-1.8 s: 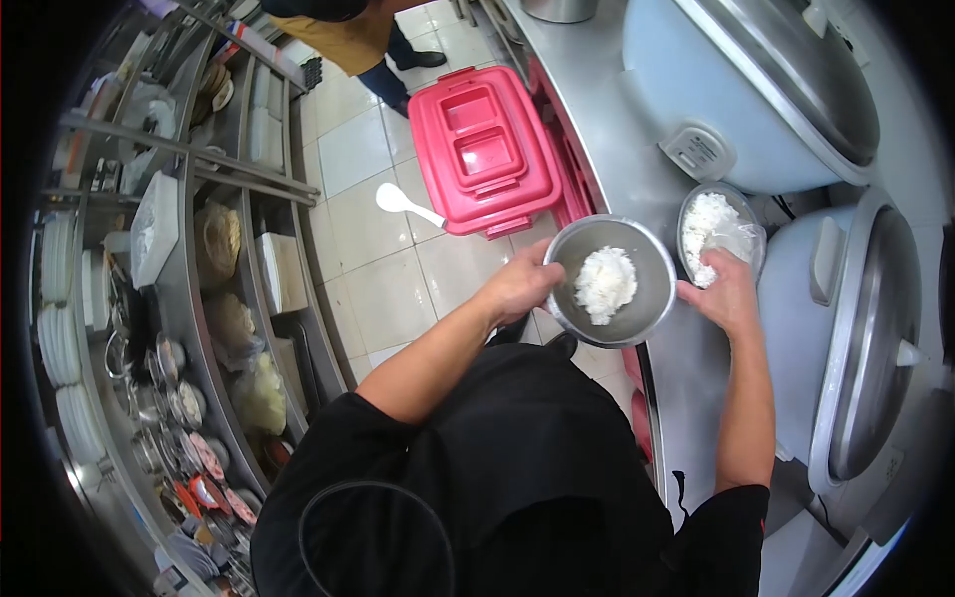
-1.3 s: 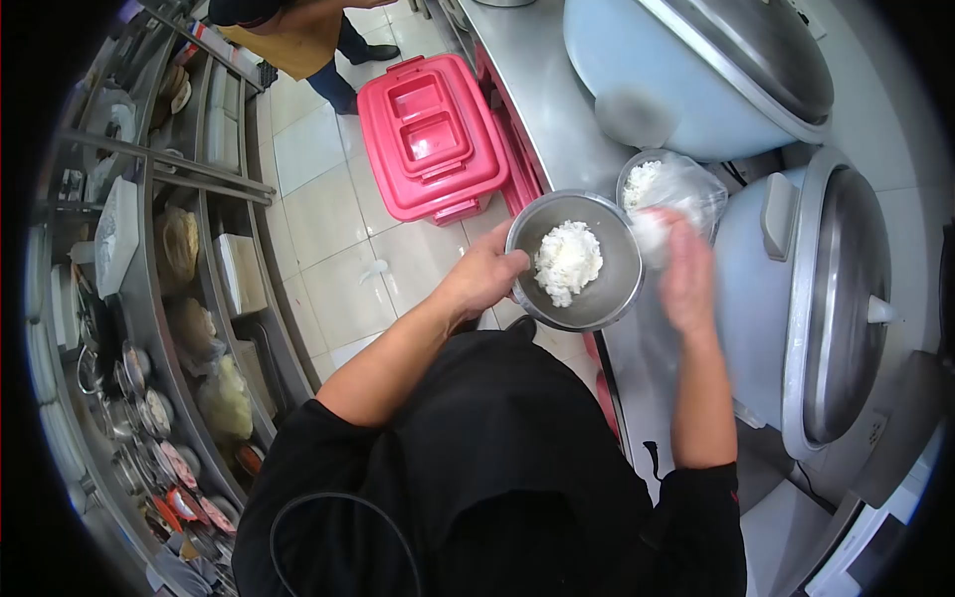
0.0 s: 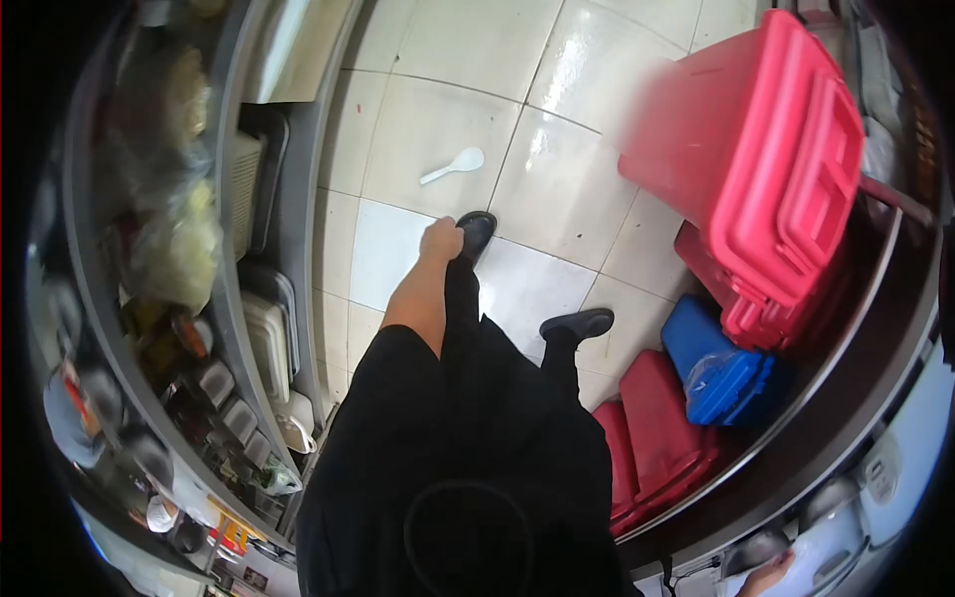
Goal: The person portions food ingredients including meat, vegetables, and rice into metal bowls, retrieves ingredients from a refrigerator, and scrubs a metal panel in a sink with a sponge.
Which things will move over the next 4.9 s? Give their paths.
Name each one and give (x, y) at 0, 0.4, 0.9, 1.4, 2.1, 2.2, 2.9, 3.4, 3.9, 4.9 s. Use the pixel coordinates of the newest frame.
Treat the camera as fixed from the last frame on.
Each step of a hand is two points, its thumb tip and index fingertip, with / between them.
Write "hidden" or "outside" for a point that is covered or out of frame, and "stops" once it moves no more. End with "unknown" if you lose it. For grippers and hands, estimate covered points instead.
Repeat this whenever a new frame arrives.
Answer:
steel bowl with a portion of rice: (754, 552) (754, 552) (754, 552) (754, 552) (741, 564) (746, 568) (803, 534) (802, 535) (787, 545) (68, 432)
white rice paddle: (455, 164) (455, 164) (467, 147) (940, 350) stops
clear plastic wrap: hidden hidden hidden (786, 582) (807, 589) (819, 576) (834, 545) (841, 569) hidden hidden
left hand: (458, 229)/(451, 228) (445, 177)/(442, 170) (469, 167)/(460, 173) (920, 382)/(929, 361) (755, 568)/(769, 539) (757, 578)/(776, 541) (797, 553)/(820, 512) (796, 553)/(820, 513) (764, 568)/(781, 519) (79, 448)/(81, 441)
right hand: (777, 551)/(786, 550) (780, 577)/(781, 581) (784, 560)/(784, 562) (779, 562)/(783, 562) (791, 581)/(796, 580) (802, 571)/(810, 566) (824, 534)/(829, 523) (830, 568)/(841, 555) (853, 521)/(859, 516) (352, 125)/(364, 126)

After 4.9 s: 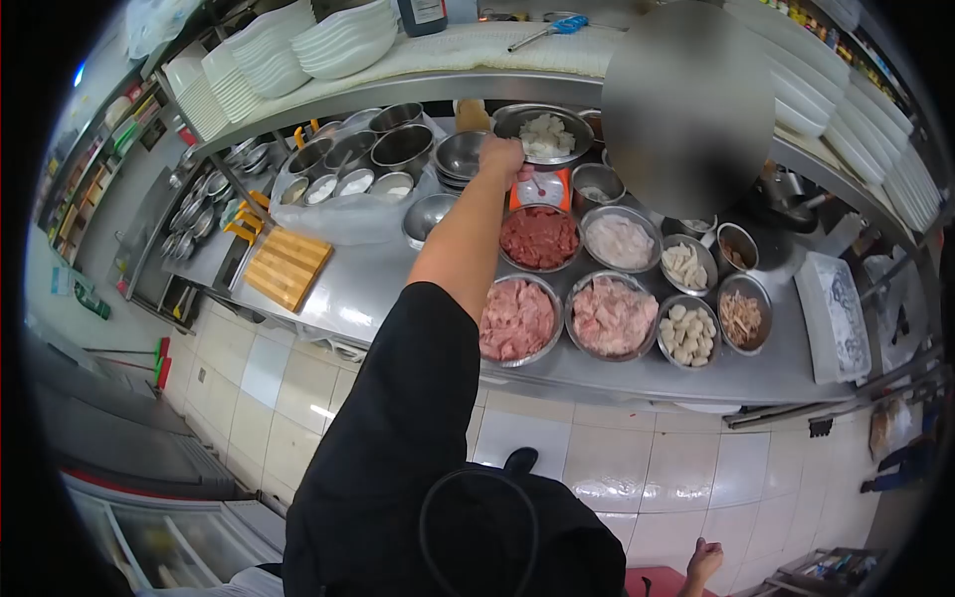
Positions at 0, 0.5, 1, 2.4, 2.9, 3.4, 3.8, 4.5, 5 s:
steel bowl with a portion of rice: (543, 137) (543, 134) (545, 140) outside outside outside outside outside (649, 579)
left hand: (517, 141)/(513, 143) (518, 136)/(519, 137) (521, 129)/(515, 142) outside outside outside outside outside (626, 566)/(643, 547)
right hand: (702, 546)/(703, 551) (700, 483)/(699, 495) (705, 455)/(708, 455) unknown

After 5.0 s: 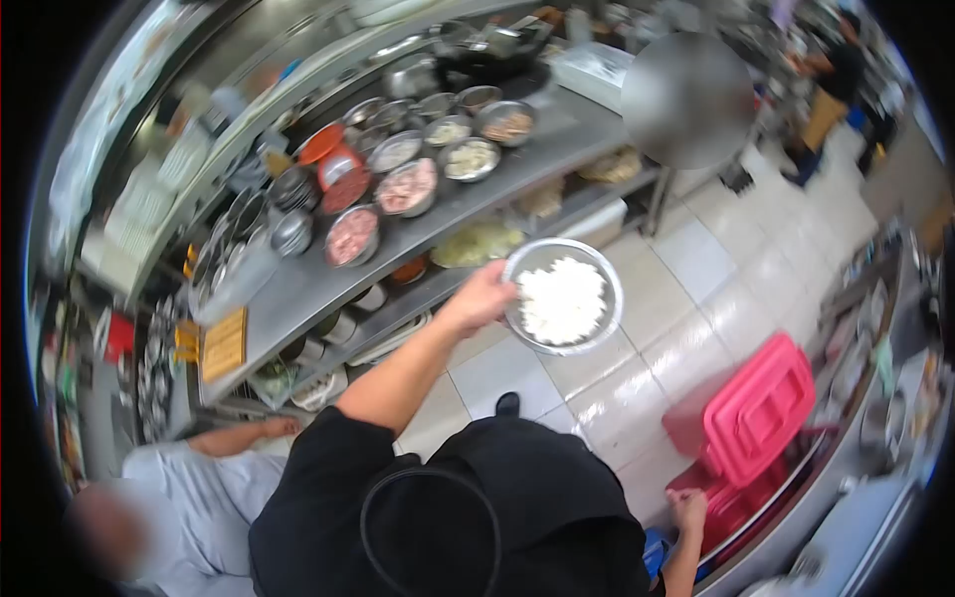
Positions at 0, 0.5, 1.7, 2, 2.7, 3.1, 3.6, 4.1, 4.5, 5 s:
steel bowl with a portion of rice: (561, 296) (315, 195) (325, 147) (327, 151) (217, 310) (221, 327) (254, 294) (274, 290) (270, 285) (195, 333)
white square plate: hidden (175, 154) (175, 154) (175, 154) (175, 154) (175, 154) (175, 154) (173, 138) (159, 266) (186, 366)
left hand: (519, 294)/(525, 276) (285, 217)/(286, 209) (298, 144)/(298, 150) (303, 151)/(305, 155) (198, 324)/(196, 319) (204, 342)/(202, 336) (145, 217)/(140, 206) (155, 141)/(156, 150) (154, 272)/(138, 278) (191, 381)/(190, 378)
right hand: (674, 496)/(677, 499) (641, 394)/(651, 392) (562, 269)/(567, 275) (566, 288)/(569, 290) (421, 137)/(460, 114) (230, 324)/(218, 304) (263, 310)/(260, 290) (277, 311)/(283, 292) (271, 301)/(281, 287) (197, 346)/(193, 333)

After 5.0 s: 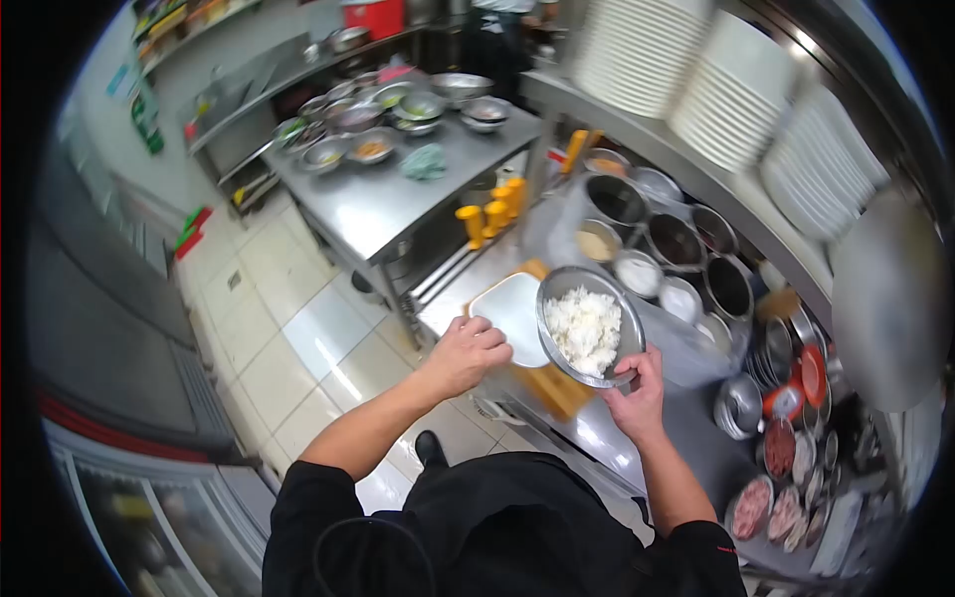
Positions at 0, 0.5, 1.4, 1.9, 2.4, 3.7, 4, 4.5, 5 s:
steel bowl with a portion of rice: (589, 325) (427, 163) (462, 134) stops
white square plate: (510, 316) (399, 192) (446, 151) stops
green cloth: (424, 161) (424, 161) (429, 159) (387, 184) (387, 186) (375, 187) stops
steel mixing bowl: (739, 404) (739, 404) hidden hidden hidden (744, 404) (766, 409) (596, 357) (318, 230)
left hand: (493, 356)/(499, 352) (386, 206)/(391, 200) (429, 165)/(437, 155) (373, 193)/(381, 188) (373, 198)/(390, 182) (742, 406)/(744, 406) (768, 416)/(769, 403) (564, 391)/(566, 376) (303, 259)/(292, 248)
right hand: (595, 386)/(618, 368) (424, 208)/(464, 163) (400, 191)/(412, 181) (390, 187)/(403, 186) (376, 183)/(393, 179) outside outside (676, 533)/(667, 497) (623, 459)/(633, 457)

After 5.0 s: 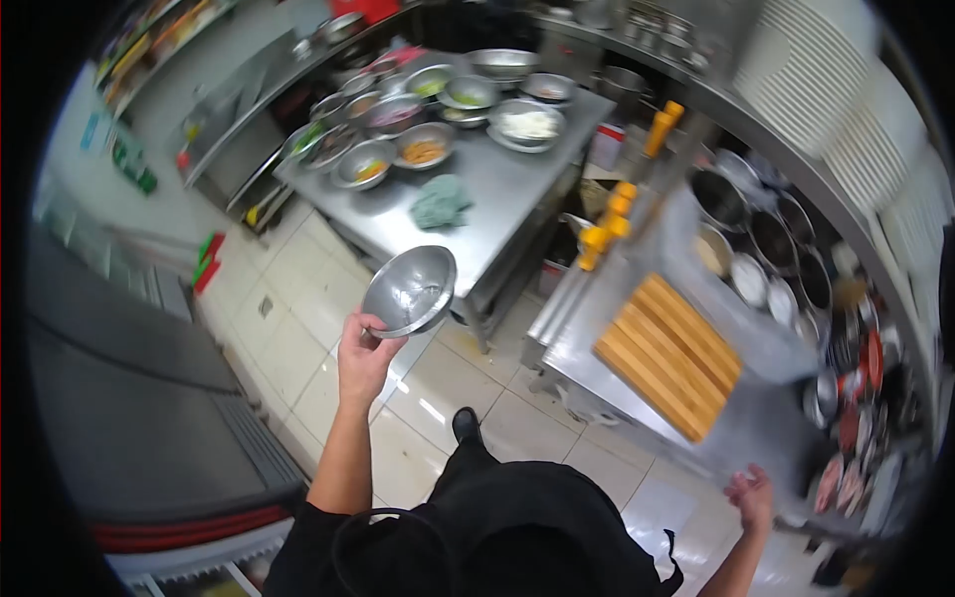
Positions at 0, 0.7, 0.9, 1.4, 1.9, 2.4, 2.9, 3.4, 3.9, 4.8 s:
steel mixing bowl: (409, 291) (335, 161) (327, 148) (353, 92) (328, 109) (296, 131) (320, 109) (357, 84) (337, 83) (306, 120)
steel bowl of chopped green beans: (469, 94) (469, 94) (469, 94) (469, 94) (463, 80) (438, 62) (441, 71) stops
steel bowl of sliced green peppers: (430, 82) (430, 82) (430, 82) (430, 82) (430, 82) (430, 82) (430, 82) (430, 82) (430, 82) (454, 76)
left hand: (407, 342)/(387, 330) (333, 193)/(318, 184) (321, 174)/(309, 165) (334, 118)/(334, 103) (309, 130)/(305, 118) (282, 150)/(276, 140) (301, 128)/(297, 116) (338, 104)/(336, 92) (324, 103)/(321, 96) (292, 140)/(288, 132)
right hand: (749, 469)/(752, 462) (444, 160)/(440, 153) (434, 149)/(432, 148) (390, 102)/(401, 96) (438, 93)/(439, 88) (421, 61)/(429, 60) (461, 118)/(466, 106) (469, 98)/(473, 96) (405, 83)/(421, 80) (473, 75)/(482, 81)

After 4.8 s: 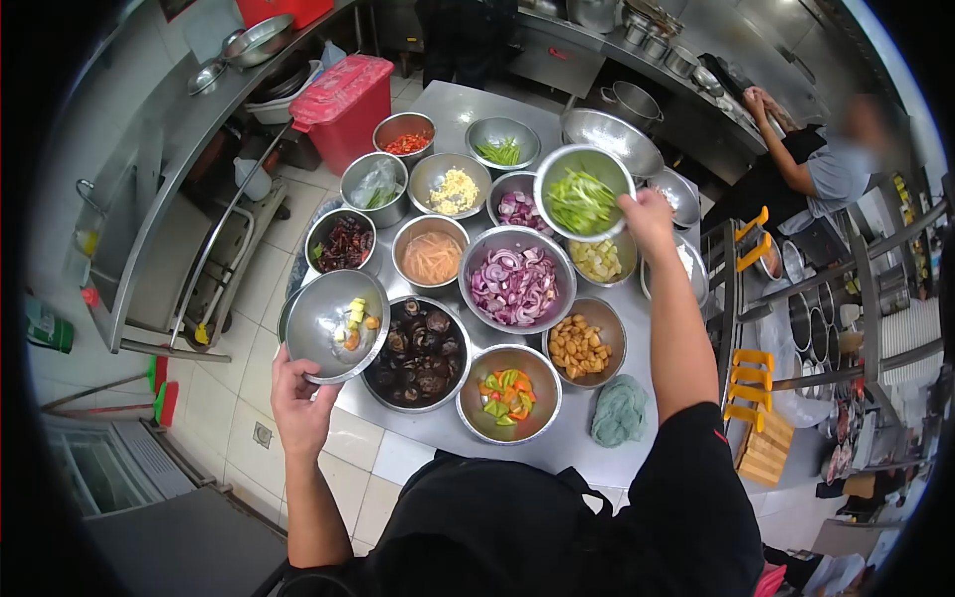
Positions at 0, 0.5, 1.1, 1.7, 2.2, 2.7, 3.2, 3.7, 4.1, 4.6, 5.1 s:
steel mixing bowl: (337, 324) (364, 303) (359, 290) (507, 216) (339, 165) (197, 262) (246, 233) (257, 220) (251, 236) (252, 224) (277, 216)
steel bowl of sliced green peppers: (583, 193) (624, 247) stops
left hand: (334, 379)/(317, 368) (355, 364)/(336, 349) (347, 354)/(330, 336) (492, 268)/(481, 244) (328, 223)/(315, 204) (196, 299)/(189, 291) (234, 279)/(226, 261) (245, 269)/(236, 250) (244, 282)/(233, 266) (240, 276)/(231, 255) (253, 269)/(248, 248)
right hand: (620, 201)/(626, 208) (542, 209)/(545, 200) (519, 210)/(517, 204) (532, 224)/(518, 186) (426, 147)/(426, 135) (340, 261)/(336, 241) (345, 245)/(347, 245) (318, 216)/(324, 211) (341, 234)/(346, 231) (342, 253)/(344, 241) (290, 227)/(290, 196)

